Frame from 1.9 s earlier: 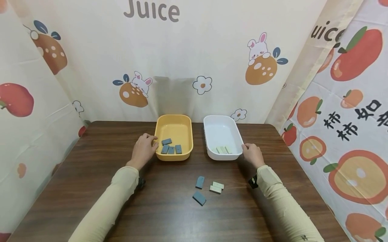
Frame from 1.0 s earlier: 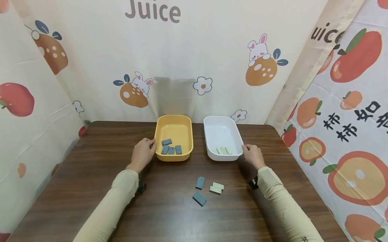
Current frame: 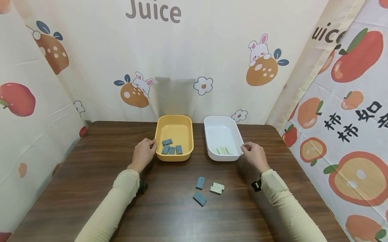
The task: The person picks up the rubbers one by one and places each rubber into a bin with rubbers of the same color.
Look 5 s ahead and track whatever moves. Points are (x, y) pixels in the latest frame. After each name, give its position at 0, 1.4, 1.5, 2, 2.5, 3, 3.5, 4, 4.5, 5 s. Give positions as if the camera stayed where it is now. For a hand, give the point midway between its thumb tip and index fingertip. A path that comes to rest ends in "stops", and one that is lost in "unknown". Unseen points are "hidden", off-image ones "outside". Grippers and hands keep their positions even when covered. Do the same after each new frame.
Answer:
light green eraser: (219, 186) (219, 186) (219, 186) (219, 186) (219, 186) (218, 187) (217, 186) (215, 182) (215, 180) (217, 175)
right hand: (243, 147) (225, 162) (224, 164) (219, 172) (215, 180) (213, 184) (213, 185) (215, 184) (217, 183) (217, 177)

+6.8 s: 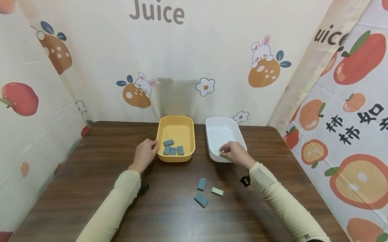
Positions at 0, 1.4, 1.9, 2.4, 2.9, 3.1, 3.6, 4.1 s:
light green eraser: (221, 153) (220, 147) (217, 146) stops
right hand: (221, 154) (220, 148) (217, 146) (212, 146) (212, 146) (213, 146) (216, 146) (220, 144)

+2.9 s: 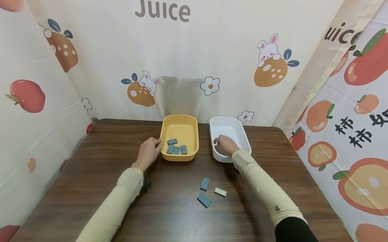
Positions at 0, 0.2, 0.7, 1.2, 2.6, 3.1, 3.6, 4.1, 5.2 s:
right hand: (216, 146) (217, 146) (220, 146) (225, 144) (248, 142) (250, 145) (251, 148) stops

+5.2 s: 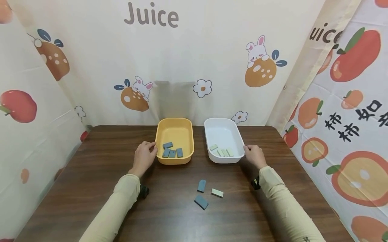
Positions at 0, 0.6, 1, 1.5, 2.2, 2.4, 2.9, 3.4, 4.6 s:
left hand: (155, 146) (160, 146) (166, 146) (175, 148) (188, 157) (192, 162) (201, 172) (204, 184) (204, 191)

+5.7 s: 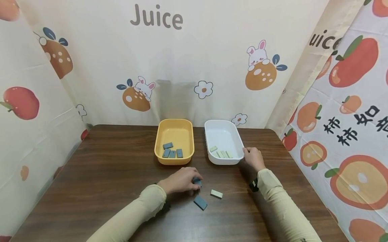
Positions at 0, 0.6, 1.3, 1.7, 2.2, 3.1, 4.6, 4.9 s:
blue-gray eraser: (197, 182) (196, 178) (194, 171) (190, 164) (184, 154) (181, 151) (185, 154) (185, 154)
left hand: (201, 185) (199, 181) (197, 173) (193, 167) (187, 155) (184, 154) (184, 149) (183, 148)

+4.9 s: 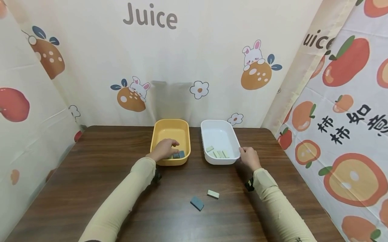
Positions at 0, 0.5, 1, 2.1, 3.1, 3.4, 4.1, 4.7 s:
left hand: (179, 149) (175, 148) (172, 146) (154, 139) (151, 143) stops
right hand: (241, 150) (241, 150) (240, 151) (240, 150) (240, 151) (241, 151) (243, 148) (231, 154)

